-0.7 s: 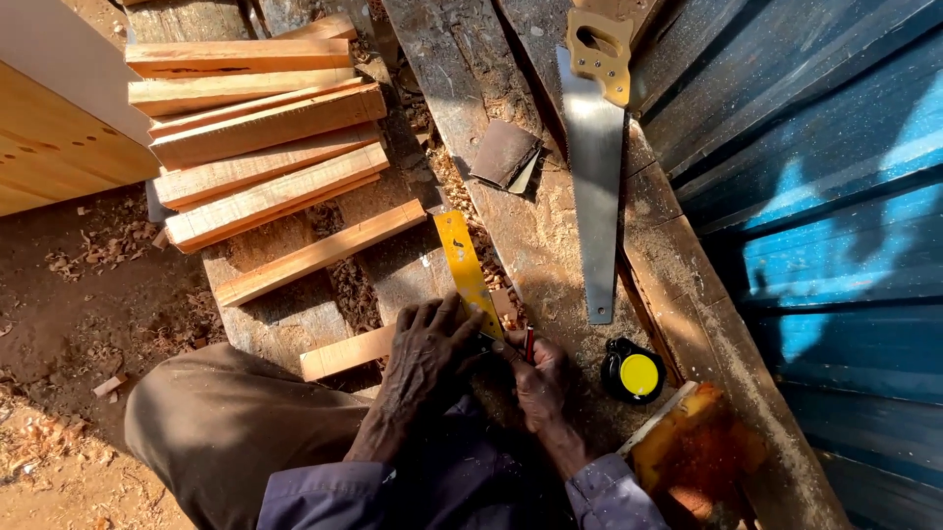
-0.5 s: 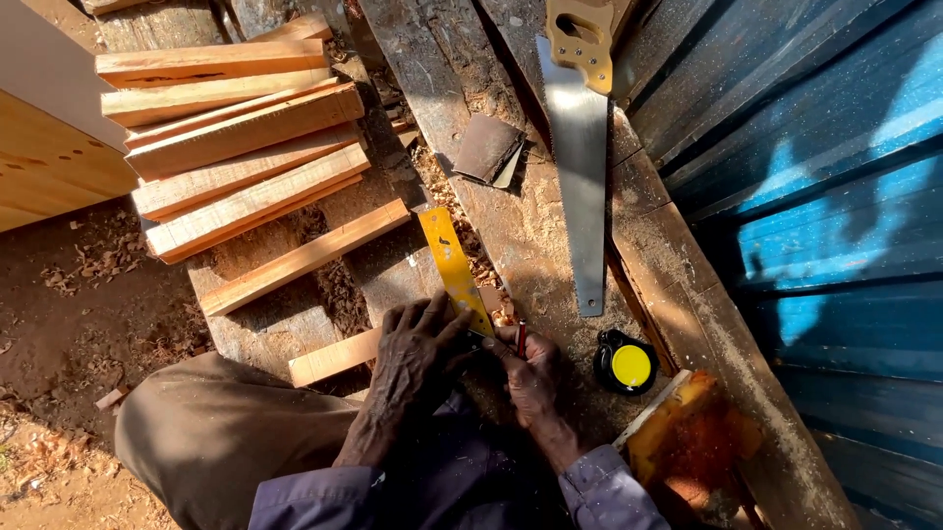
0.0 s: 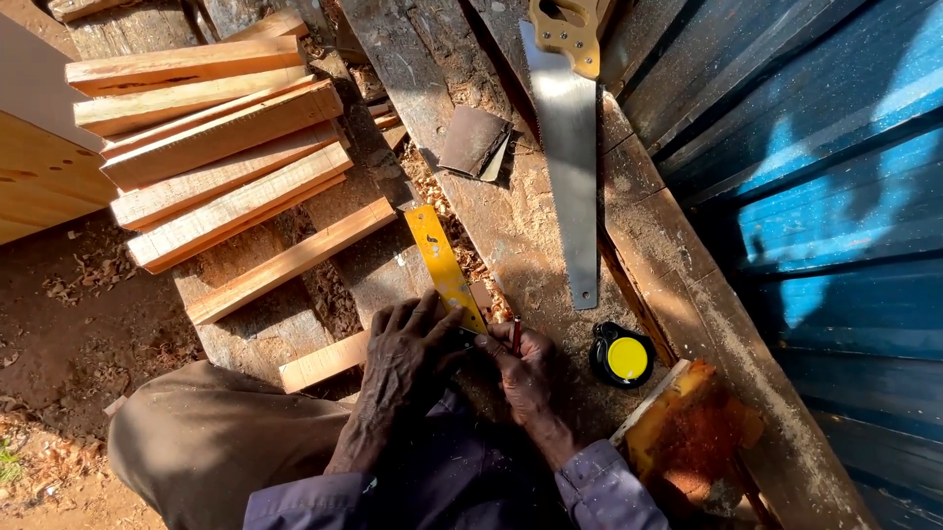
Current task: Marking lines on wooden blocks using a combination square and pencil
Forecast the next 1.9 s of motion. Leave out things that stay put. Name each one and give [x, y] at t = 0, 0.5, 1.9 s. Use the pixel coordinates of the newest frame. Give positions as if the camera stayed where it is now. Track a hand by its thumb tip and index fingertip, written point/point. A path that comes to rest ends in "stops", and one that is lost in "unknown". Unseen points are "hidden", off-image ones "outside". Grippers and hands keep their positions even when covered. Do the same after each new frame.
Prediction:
red pencil: [516, 339] [516, 335] [541, 360]
right hand: [476, 332]/[478, 330] [477, 332]/[479, 332] [531, 328]/[512, 362]

